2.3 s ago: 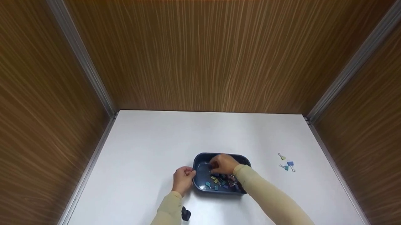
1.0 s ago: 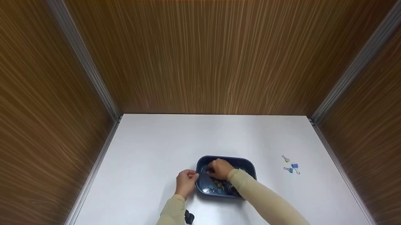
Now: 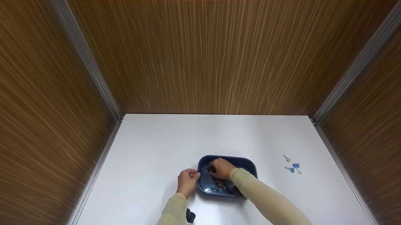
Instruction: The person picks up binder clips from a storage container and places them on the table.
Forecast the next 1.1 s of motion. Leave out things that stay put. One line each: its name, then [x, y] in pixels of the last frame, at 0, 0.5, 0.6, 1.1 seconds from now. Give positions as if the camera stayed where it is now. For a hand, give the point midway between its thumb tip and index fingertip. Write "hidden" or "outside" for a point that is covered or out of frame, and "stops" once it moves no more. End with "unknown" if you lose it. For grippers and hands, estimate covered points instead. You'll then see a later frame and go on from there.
small pink binder clip: hidden hidden [210, 169] [217, 157]

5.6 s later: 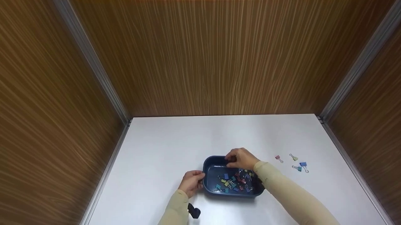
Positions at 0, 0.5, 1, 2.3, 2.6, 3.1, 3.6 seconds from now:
small teal binder clip: [218, 187] [218, 187] hidden hidden [215, 183] [216, 183] [215, 177]

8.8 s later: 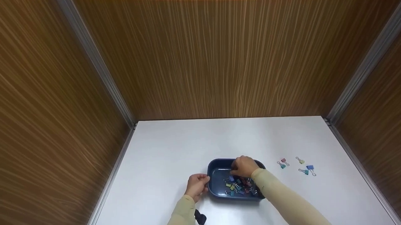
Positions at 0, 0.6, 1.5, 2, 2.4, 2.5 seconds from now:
large blue binder clip: [231, 179] [230, 179] [229, 180] [226, 180] [228, 173] [233, 168]

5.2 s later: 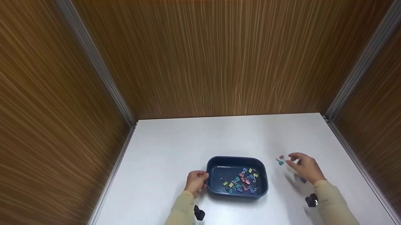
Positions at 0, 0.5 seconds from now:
right hand: [290, 157] [270, 150]

